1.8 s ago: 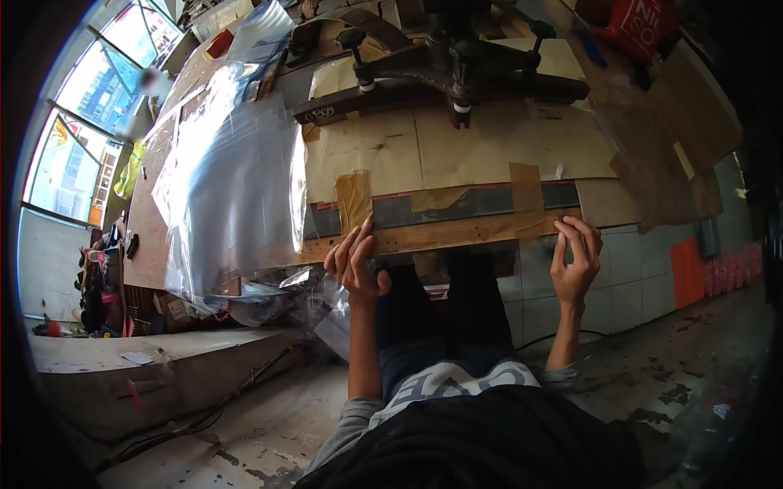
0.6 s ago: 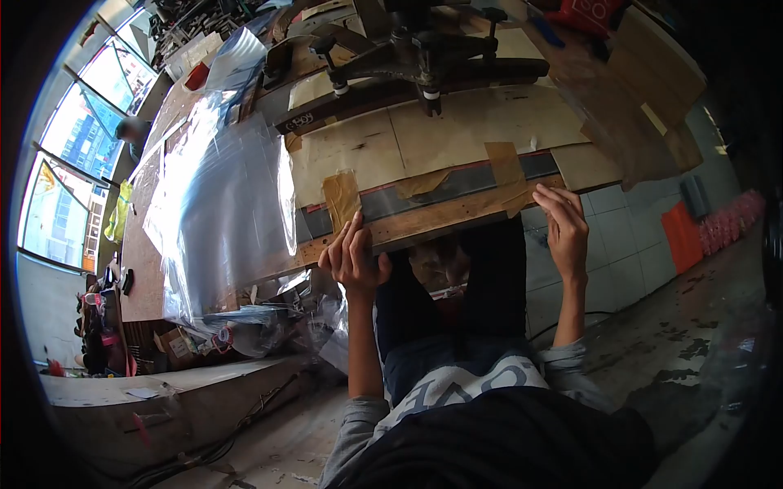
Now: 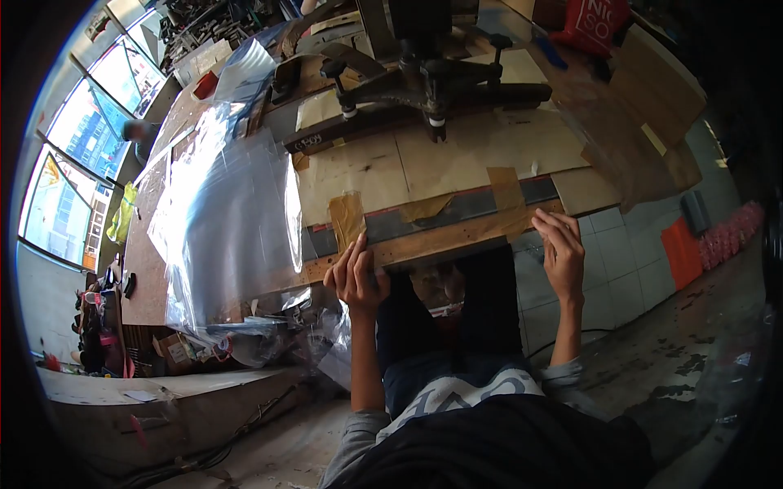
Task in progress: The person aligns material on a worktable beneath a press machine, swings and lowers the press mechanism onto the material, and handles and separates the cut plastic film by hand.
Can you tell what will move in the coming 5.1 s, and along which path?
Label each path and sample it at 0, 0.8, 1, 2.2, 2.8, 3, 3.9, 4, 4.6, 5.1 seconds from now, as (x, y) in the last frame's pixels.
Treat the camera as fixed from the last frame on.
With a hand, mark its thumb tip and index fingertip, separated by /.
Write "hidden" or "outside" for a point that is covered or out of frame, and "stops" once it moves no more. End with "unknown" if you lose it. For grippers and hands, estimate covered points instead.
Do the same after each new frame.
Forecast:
clear plastic sheet: (450, 248) (426, 249) (426, 248) (430, 242) (431, 245) (430, 247) (428, 251) (428, 253) (428, 252) (448, 238)
left hand: (379, 264)/(367, 251) (389, 271)/(382, 262) (388, 273)/(383, 265) (397, 274)/(386, 245) (398, 268)/(384, 242) (400, 271)/(383, 248) (390, 269)/(376, 252) (387, 270)/(376, 252) (379, 263)/(376, 246) (398, 259)/(394, 240)
right hand: (543, 231)/(536, 218) (480, 235)/(480, 205) (481, 238)/(479, 210) (484, 245)/(486, 214) (488, 250)/(488, 220) (485, 246)/(485, 216) (461, 258)/(472, 216) (462, 253)/(471, 217) (477, 232)/(470, 215) (507, 199)/(495, 185)

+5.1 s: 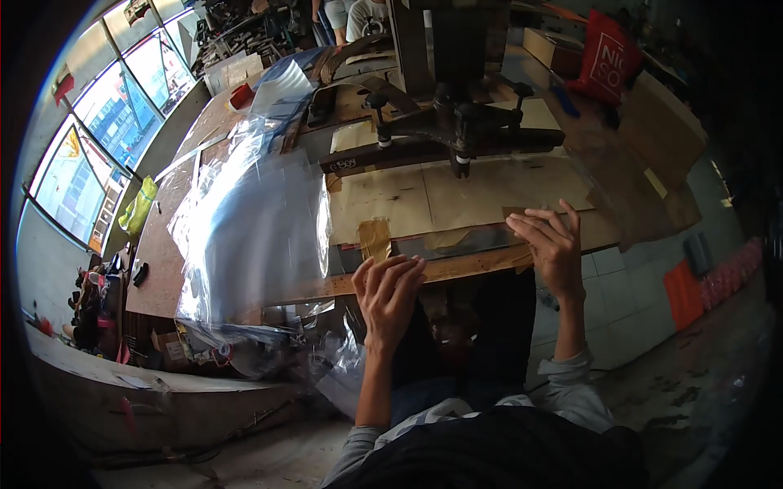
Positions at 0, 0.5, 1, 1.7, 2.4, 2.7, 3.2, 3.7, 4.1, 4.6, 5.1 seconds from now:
clear plastic sheet: (467, 263) (464, 276) (457, 298) (452, 241) (439, 136) (428, 86) (438, 96) (436, 98) (434, 100) (462, 103) (464, 102)
left hand: (422, 278)/(421, 261) (418, 296)/(419, 281) (418, 335)/(414, 331) (399, 229)/(376, 197) (312, 104)/(311, 97) (268, 41)/(276, 43) (295, 37)/(303, 45) (293, 43)/(304, 51) (299, 39)/(309, 48) (321, 32)/(331, 43) (305, 29)/(340, 24)
right hand: (520, 233)/(511, 220) (508, 261)/(502, 251) (507, 322)/(505, 307) (509, 214)/(525, 189) (566, 85)/(558, 85) (576, 21)/(567, 26) (603, 25)/(563, 21) (592, 23)/(553, 31) (602, 25)/(569, 36) (623, 37)/(596, 47) (628, 44)/(604, 48)

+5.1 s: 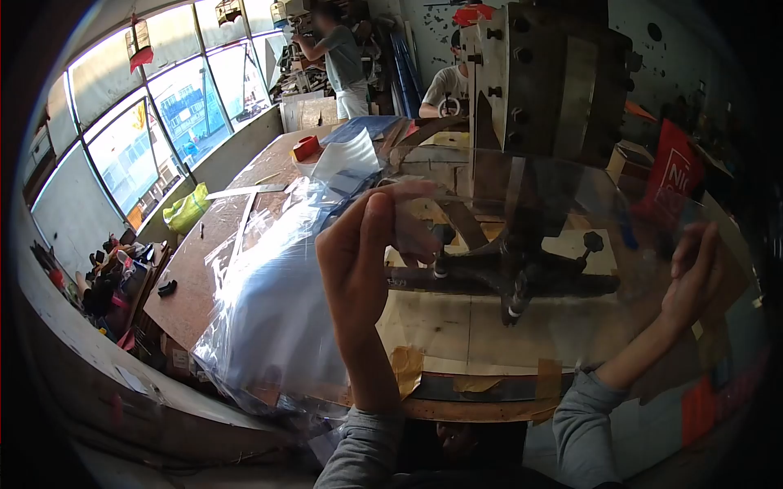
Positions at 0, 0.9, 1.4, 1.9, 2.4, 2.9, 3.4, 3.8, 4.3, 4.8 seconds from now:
clear plastic sheet: (532, 257) (328, 331) (302, 325) (299, 329) (299, 329) hidden hidden hidden hidden hidden
clear plastic sheet: hidden hidden hidden hidden hidden (657, 353) (657, 353) (660, 324) (665, 312) (654, 316)
left hand: (377, 191)/(422, 184) (222, 330)/(234, 326) (225, 322)/(201, 310) (371, 430)/(372, 380) (372, 442)/(367, 382) (410, 403)/(393, 385) (404, 414)/(393, 388) (423, 410)/(408, 387) (405, 414)/(406, 389) (419, 399)/(426, 390)
right hand: (715, 228)/(689, 227) (495, 286)/(500, 261) (533, 375)/(539, 365) (599, 372)/(592, 376) (591, 379)/(580, 382) (589, 377)/(595, 374) (637, 362)/(646, 353) (621, 299)/(621, 285) (627, 299)/(627, 291) (658, 298)/(658, 297)

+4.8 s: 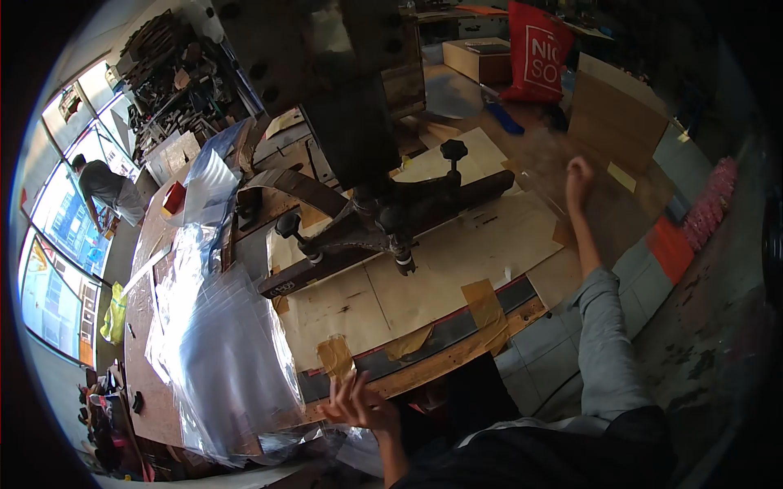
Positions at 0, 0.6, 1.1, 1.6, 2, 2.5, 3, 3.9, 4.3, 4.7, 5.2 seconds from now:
clear plastic sheet: (569, 189) (581, 199) (619, 232) (411, 416) (417, 439) (430, 469) outside (443, 435) (439, 421) (438, 416) (443, 413)
left hand: (361, 387)/(363, 374) (582, 294)/(577, 223) (602, 271)/(587, 233) (430, 421)/(442, 366) (433, 436)/(445, 394) (413, 445)/(390, 417) (377, 442)/(369, 419) (366, 392)/(362, 376) (361, 377)/(359, 363) stops
right hand: (568, 169)/(567, 168) (624, 145)/(618, 144) unknown

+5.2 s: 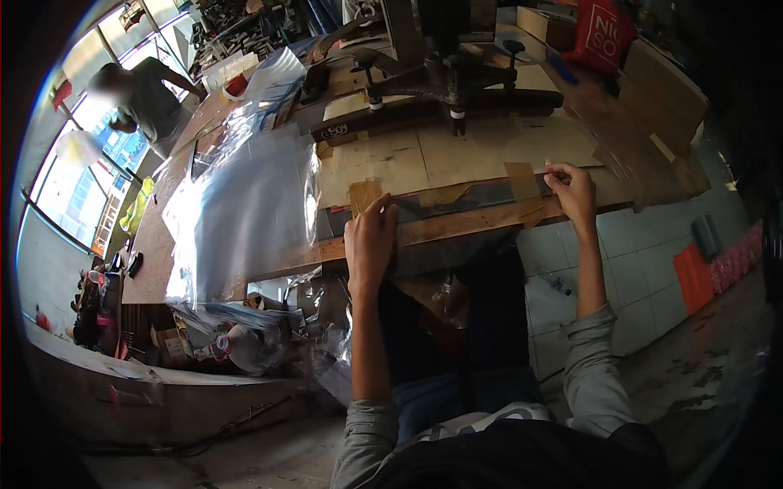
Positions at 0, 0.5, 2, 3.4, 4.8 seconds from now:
clear plastic sheet: (472, 242) (470, 242) (453, 244) stops
left hand: (393, 205)/(388, 197) (391, 214)/(382, 203) (395, 244)/(388, 223) stops
right hand: (546, 176)/(547, 170) (551, 175)/(554, 169) (519, 220)/(517, 195) stops

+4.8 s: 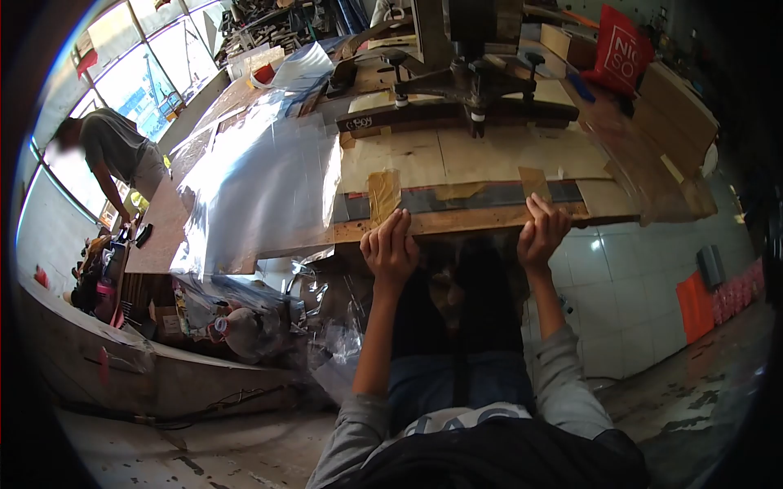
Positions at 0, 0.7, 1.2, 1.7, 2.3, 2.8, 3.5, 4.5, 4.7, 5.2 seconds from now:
clear plastic sheet: (462, 235) (465, 225) (467, 218) (493, 195) (474, 176) (480, 174) (464, 171) (457, 175) stops
left hand: (408, 232)/(405, 212) (401, 237)/(411, 218) (400, 216)/(409, 201) (439, 236)/(445, 225) (423, 170)/(423, 140) (422, 176)/(428, 169) (419, 167)/(408, 138) (422, 162)/(408, 139) (420, 161)/(408, 138) (415, 158)/(406, 134)
right hand: (531, 221)/(531, 199) (524, 215)/(524, 201) (539, 185)/(534, 173) (584, 191)/(576, 171) (533, 168)/(525, 144) (546, 173)/(540, 168) (509, 160)/(513, 136) (520, 144)/(523, 129) (524, 141)/(523, 129) (527, 140)/(524, 132)

